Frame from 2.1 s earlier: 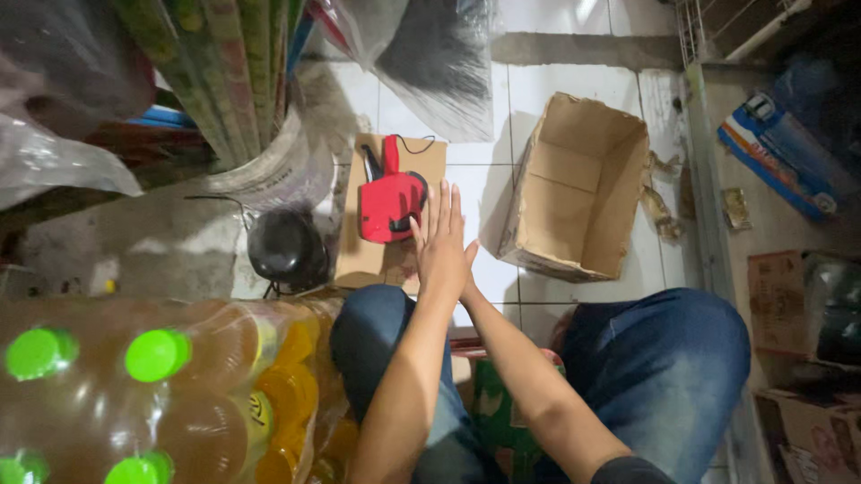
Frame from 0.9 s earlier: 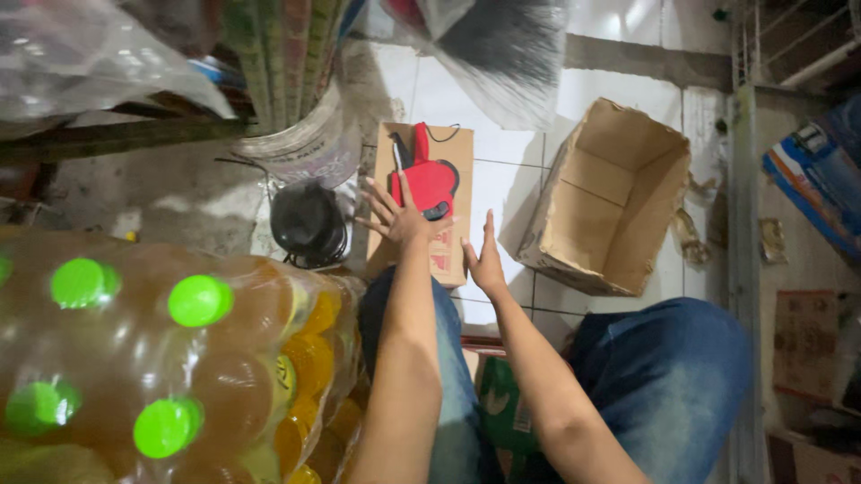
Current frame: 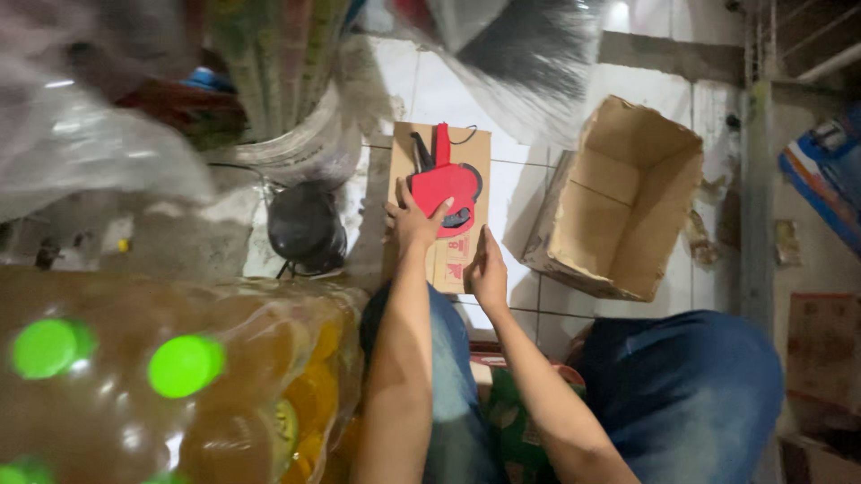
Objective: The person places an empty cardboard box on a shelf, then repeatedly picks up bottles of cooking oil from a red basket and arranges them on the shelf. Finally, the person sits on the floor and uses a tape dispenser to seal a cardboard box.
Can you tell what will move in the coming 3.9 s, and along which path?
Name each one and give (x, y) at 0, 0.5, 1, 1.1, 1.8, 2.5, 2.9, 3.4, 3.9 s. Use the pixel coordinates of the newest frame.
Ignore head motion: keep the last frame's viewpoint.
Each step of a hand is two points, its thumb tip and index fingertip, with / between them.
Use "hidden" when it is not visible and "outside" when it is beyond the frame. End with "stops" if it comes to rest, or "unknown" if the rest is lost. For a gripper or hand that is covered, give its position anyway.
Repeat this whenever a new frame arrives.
red price label gun: (444, 192) (451, 188) (456, 189) (464, 189) (452, 189) (481, 205) (454, 204) (469, 197) (481, 183)
cardboard carton of yellow packets: (439, 210) (439, 200) (460, 201) (468, 200) (460, 209) (473, 195) stops
empty open cardboard box: (622, 199) (622, 199) (622, 199) (622, 199) (569, 197) (576, 187) stops
left hand: (453, 202)/(398, 177) (452, 205)/(407, 165) (461, 214)/(414, 183) (466, 213)/(420, 178) (455, 213)/(415, 189) (498, 223)/(496, 197) (438, 166)/(445, 156) (448, 143)/(458, 141) (462, 118)/(466, 116)
right hand: (482, 261)/(488, 231) (477, 250)/(486, 237) (503, 248)/(510, 235) (507, 251)/(513, 238) (509, 275)/(503, 252) (491, 258)/(515, 231) (476, 206)/(486, 182) (476, 170)/(468, 149) (530, 193)/(525, 173)

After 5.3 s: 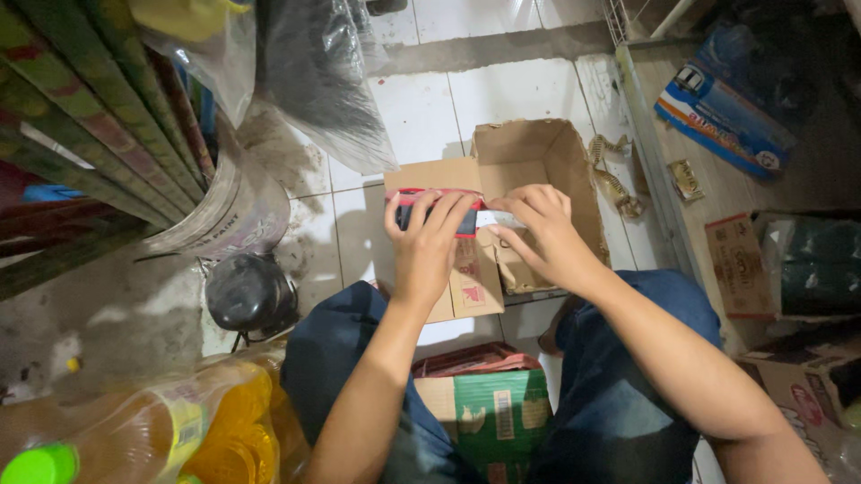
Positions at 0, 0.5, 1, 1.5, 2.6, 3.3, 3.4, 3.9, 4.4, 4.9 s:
red price label gun: (447, 212) (441, 217) (445, 207) (432, 195) (437, 187) (496, 171) (497, 171) (538, 165) (612, 180) (580, 182)
white label strip: (495, 219) (490, 219) (490, 210) (494, 215) (499, 226) (507, 224) (510, 224) (549, 224) (689, 200) hidden
left hand: (451, 238)/(470, 197) (452, 238)/(476, 193) (463, 236)/(471, 187) (454, 230)/(463, 183) (445, 215)/(440, 168) (479, 197)/(465, 158) (480, 199)/(467, 157) (492, 196)/(481, 157) (545, 210)/(549, 169) (529, 223)/(567, 189)
right hand: (497, 231)/(494, 209) (498, 217)/(500, 213) (489, 208)/(494, 205) (479, 218)/(481, 207) (484, 230)/(482, 220) (514, 228)/(508, 210) (517, 227)/(509, 208) (554, 219)/(546, 195) (694, 204)/(706, 178) (557, 240)/(590, 183)

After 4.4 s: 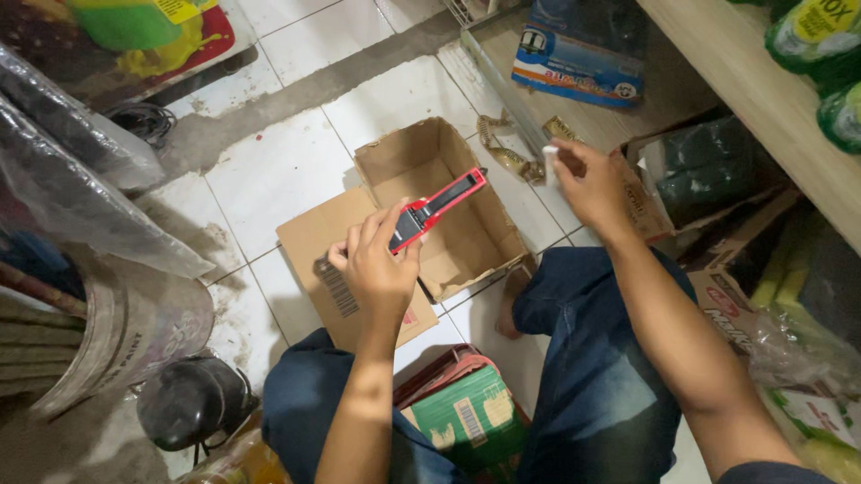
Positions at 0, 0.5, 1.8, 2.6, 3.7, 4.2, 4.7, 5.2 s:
red price label gun: (417, 219) (395, 229) (276, 268) (380, 240) (397, 260) stops
cardboard carton of yellow packets: (355, 273) (355, 273) (355, 273) (355, 273) (312, 311) (323, 301) stops
left hand: (422, 238)/(405, 203) (414, 257)/(427, 215) (267, 320)/(195, 310) (343, 321)/(346, 320) (341, 312)/(323, 289) (351, 308)/(318, 283) (361, 306)/(316, 289) (365, 308)/(312, 294)
right hand: (555, 166)/(554, 140) (447, 258)/(444, 200) (348, 321)/(329, 297) (403, 262)/(419, 241) (349, 301)/(347, 265) (361, 318)/(353, 264) (358, 316)/(359, 271) (362, 323)/(355, 275)

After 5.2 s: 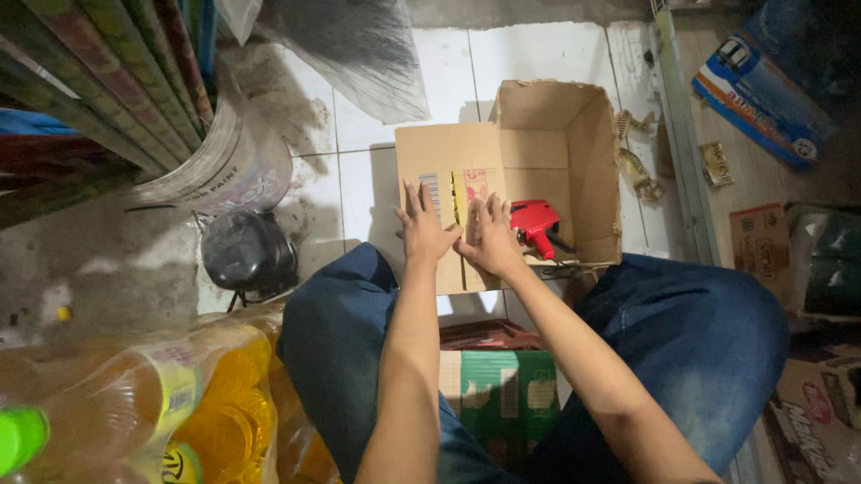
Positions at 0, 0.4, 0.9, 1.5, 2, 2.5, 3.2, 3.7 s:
cardboard carton of yellow packets: (453, 208) (451, 206) (456, 201) (459, 197) (460, 197) (473, 192) (462, 208) (451, 214)
left hand: (459, 232)/(422, 186) (458, 228)/(417, 180) (450, 179)/(452, 147) (456, 176)/(448, 143) (449, 157)/(440, 140) (456, 165)/(444, 133) (501, 245)/(476, 213) (502, 248)/(500, 217)
right hand: (455, 245)/(477, 199) (456, 241)/(480, 197) (471, 234)/(477, 200) (467, 218)/(475, 184) (494, 222)/(495, 179) (521, 219)/(522, 178) (543, 218)/(543, 188) (530, 247)/(525, 222)

